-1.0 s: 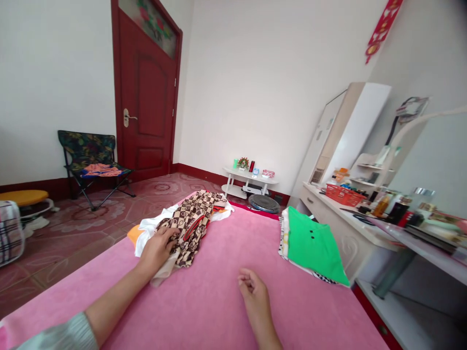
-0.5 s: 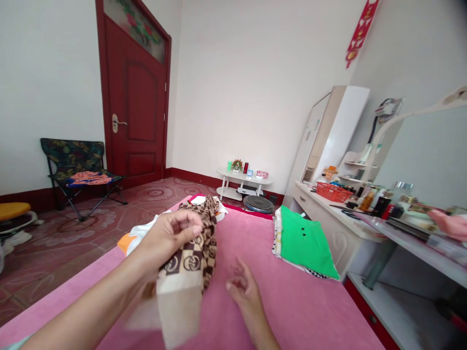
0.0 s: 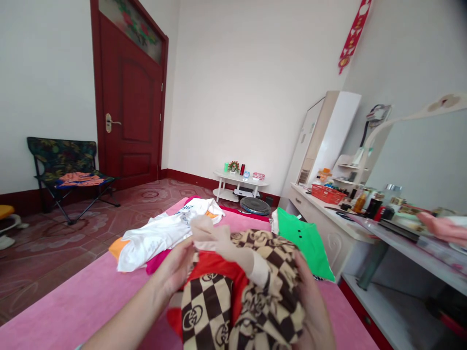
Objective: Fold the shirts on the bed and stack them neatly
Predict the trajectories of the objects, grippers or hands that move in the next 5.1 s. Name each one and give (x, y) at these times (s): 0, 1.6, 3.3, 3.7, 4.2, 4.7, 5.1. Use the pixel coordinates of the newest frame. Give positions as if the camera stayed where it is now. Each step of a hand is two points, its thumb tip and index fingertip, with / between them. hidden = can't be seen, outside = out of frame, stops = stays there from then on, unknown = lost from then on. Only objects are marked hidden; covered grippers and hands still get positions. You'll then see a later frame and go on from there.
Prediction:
brown checkered and red shirt: (239, 287) (232, 301) (245, 267) (227, 312) (233, 291) (251, 296) (253, 298)
right hand: (288, 248)/(264, 246) (247, 299)/(247, 285) (319, 251)/(319, 247) (254, 299)/(245, 272) (266, 257)/(263, 256) (266, 288)/(265, 278) (287, 257)/(289, 256)

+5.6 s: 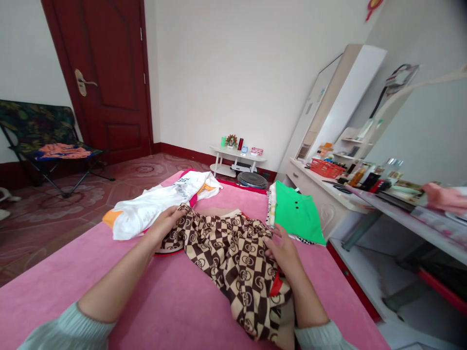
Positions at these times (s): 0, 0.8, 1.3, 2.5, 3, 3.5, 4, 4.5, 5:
brown checkered and red shirt: (233, 262) (229, 301) (223, 246) (225, 294) (222, 281) (218, 280) (225, 275) (229, 283) (230, 271)
left hand: (188, 212)/(189, 212) (157, 273)/(185, 258) (195, 228)/(202, 212) unknown
right hand: (263, 235)/(272, 222) (294, 277)/(283, 273) (280, 261)/(281, 244) (329, 324)/outside unknown

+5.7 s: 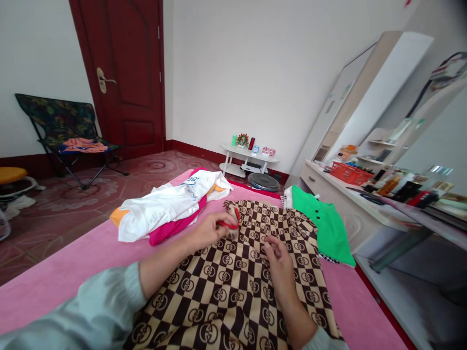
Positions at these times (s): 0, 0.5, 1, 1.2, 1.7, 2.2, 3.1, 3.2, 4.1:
brown checkered and red shirt: (244, 275) (240, 264) (229, 274) (230, 275) (226, 282) (223, 292) (249, 278) (253, 274) (254, 250)
left hand: (224, 232)/(234, 228) (239, 317)/(247, 287) (214, 212)/(215, 209) (200, 204)/(199, 200) (195, 192)/(194, 182) (139, 292)/(146, 259) outside outside (246, 304)/(247, 261)
right hand: (267, 244)/(267, 237) (253, 213)/(259, 213) (261, 200)/(262, 195) (231, 235)/(235, 221) (218, 222)/(218, 221) (222, 230)/(224, 226) unknown

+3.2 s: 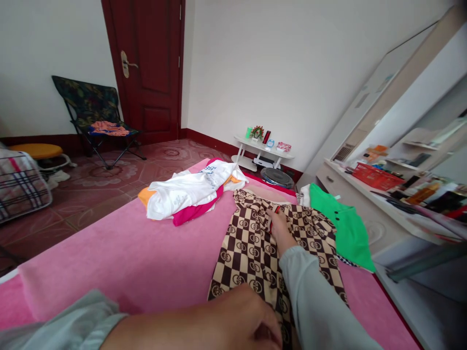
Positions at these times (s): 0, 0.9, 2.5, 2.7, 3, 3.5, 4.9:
brown checkered and red shirt: (269, 264) (269, 242) (282, 305) (285, 301) (278, 297) (278, 277) (266, 303)
left hand: outside (264, 291)/(265, 251) unknown
right hand: (266, 205)/(269, 201) (247, 189)/(248, 189) outside outside (334, 268)/(331, 256) (322, 226)/(323, 222) (327, 346)/(325, 309)

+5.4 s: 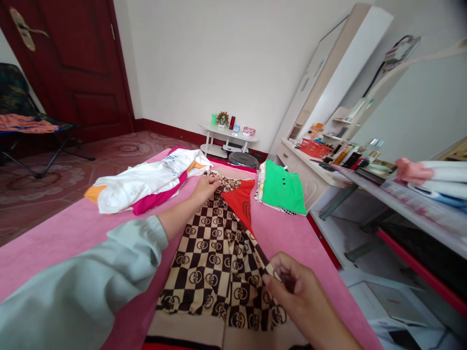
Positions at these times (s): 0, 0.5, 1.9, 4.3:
brown checkered and red shirt: (223, 262) (218, 243) (219, 221) (220, 228)
right hand: (263, 276)/(270, 286) (230, 225)/(228, 225) (226, 173)/(226, 175) (238, 193)/(241, 185)

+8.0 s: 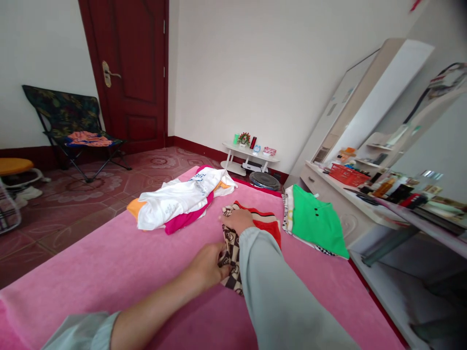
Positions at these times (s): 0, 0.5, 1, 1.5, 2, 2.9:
brown checkered and red shirt: (244, 238) (249, 252) (249, 257) (252, 263) (249, 264) (264, 253)
left hand: (227, 268)/(231, 264) (232, 248)/(231, 249) (290, 337)/(292, 316) (217, 278)/(215, 264) (222, 258)/(215, 243) (283, 331)/(297, 321)

